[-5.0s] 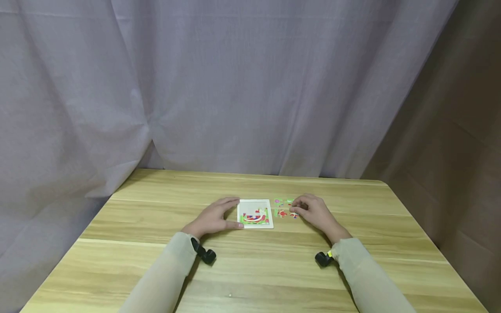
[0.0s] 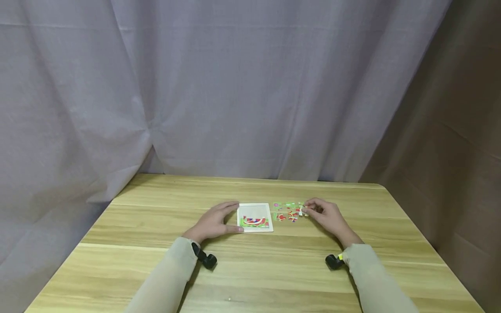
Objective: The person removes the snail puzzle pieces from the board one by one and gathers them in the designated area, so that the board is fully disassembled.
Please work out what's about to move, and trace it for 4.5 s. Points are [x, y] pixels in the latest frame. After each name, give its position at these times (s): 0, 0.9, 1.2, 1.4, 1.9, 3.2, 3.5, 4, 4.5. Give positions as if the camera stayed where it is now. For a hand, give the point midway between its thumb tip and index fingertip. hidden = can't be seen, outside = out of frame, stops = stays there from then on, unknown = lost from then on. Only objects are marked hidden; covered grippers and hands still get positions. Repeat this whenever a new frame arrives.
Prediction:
right hand: [311, 208] [313, 214] [313, 214] [314, 213] [291, 213] [251, 218] [251, 219] [249, 216] [249, 215]

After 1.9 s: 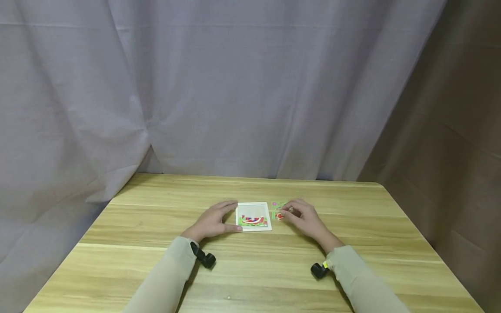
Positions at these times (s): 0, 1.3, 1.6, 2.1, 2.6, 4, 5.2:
mostly green corner puzzle piece: [243, 222] [242, 222] [242, 221] [242, 219] [243, 219] [255, 216] [279, 227]
right hand: [290, 211] [250, 217] [249, 218] [247, 216] [247, 214] [260, 208] [285, 220]

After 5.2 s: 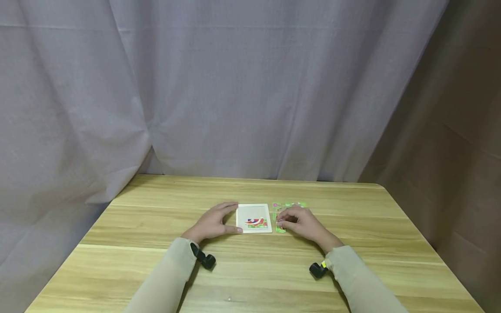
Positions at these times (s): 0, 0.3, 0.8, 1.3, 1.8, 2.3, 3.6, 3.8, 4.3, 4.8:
right hand: [286, 221] [285, 222] [285, 223] [285, 223] [283, 219] [271, 214] [258, 222] stops

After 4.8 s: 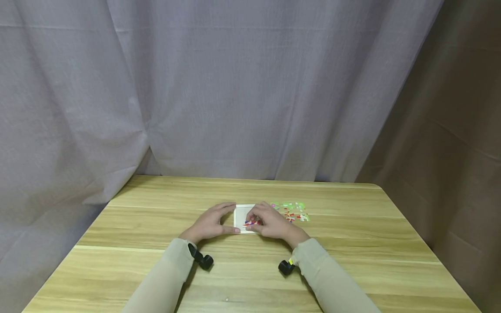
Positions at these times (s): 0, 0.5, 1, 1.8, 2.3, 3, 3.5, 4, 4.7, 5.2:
red and purple striped puzzle piece: [250, 223] [249, 221] [249, 220] [249, 217] [251, 217] [278, 218] [294, 224] [292, 227] [293, 227] hidden
right hand: [255, 225] [255, 221] [255, 219] [255, 215] [255, 214] [282, 216] [300, 222] [297, 225] [298, 220] [274, 218]

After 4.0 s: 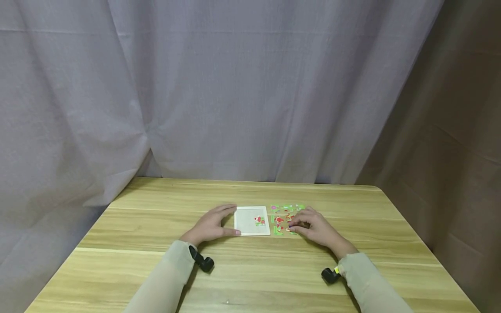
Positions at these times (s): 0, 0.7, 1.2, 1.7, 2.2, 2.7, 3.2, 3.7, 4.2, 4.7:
green and orange corner puzzle piece: [260, 221] [260, 221] [260, 221] [260, 220] [260, 220] [260, 221] [260, 222] [261, 220] [297, 218] [310, 230]
right hand: [297, 227] [298, 222] [274, 220] [263, 219] [264, 219] [265, 217] [265, 215] [266, 213] [300, 212] [314, 225]

